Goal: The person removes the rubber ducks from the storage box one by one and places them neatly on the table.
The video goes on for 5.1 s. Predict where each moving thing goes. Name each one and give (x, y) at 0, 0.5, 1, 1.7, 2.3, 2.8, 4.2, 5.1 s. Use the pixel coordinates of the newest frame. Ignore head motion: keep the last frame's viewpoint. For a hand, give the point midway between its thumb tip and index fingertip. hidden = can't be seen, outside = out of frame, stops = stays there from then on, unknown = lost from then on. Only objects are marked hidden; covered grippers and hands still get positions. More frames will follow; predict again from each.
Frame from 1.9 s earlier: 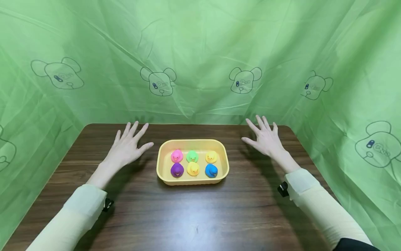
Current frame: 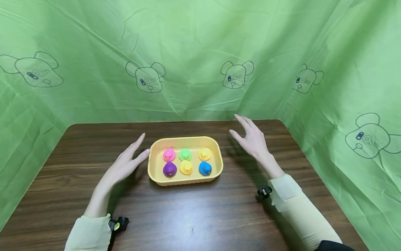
left hand: (144, 142) (147, 149) (148, 154) (150, 155) unknown
right hand: (232, 123) (222, 126) (215, 130) (206, 137) (202, 146) (199, 151) (199, 154) (204, 147)

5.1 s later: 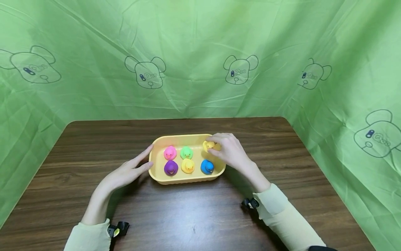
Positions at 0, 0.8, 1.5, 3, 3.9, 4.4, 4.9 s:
yellow rubber duck: (209, 146) (213, 139) (224, 138) (238, 138) (238, 144) stops
right hand: (206, 146) (212, 141) (224, 139) (240, 139) (240, 144) stops

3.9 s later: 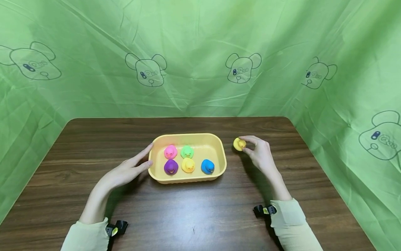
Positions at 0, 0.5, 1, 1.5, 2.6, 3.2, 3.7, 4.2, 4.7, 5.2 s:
right hand: (241, 144) (241, 145) (241, 146) (240, 148) (241, 147) (241, 141) (235, 141) (224, 149) (213, 155) (207, 160)

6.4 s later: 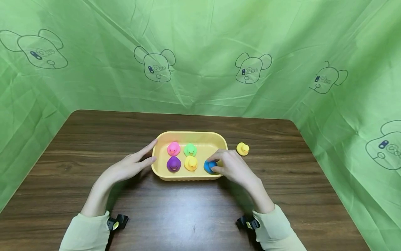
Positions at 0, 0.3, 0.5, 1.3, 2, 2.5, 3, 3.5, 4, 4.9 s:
blue rubber duck: (210, 166) (210, 165) (210, 162) (217, 152) (233, 149) (243, 148) (249, 148) (257, 148) stops
right hand: (208, 167) (207, 166) (208, 163) (216, 153) (233, 149) (244, 148) (250, 147) (259, 146) stops

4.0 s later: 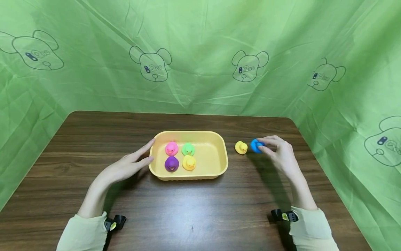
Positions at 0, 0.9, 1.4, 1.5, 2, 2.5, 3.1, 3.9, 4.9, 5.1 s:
right hand: (259, 144) (257, 146) (256, 147) (256, 146) (262, 134) (251, 129) (230, 127) (207, 134) (188, 140) (187, 141)

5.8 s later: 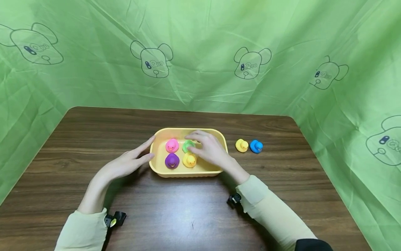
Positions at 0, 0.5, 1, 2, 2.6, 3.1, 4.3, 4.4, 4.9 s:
green rubber duck: (189, 146) (189, 147) (188, 147) (189, 147) (189, 143) (193, 141) (214, 135) (216, 133) (225, 131)
right hand: (184, 144) (184, 146) (184, 147) (185, 146) (184, 143) (188, 140) (210, 135) (213, 134) (223, 133)

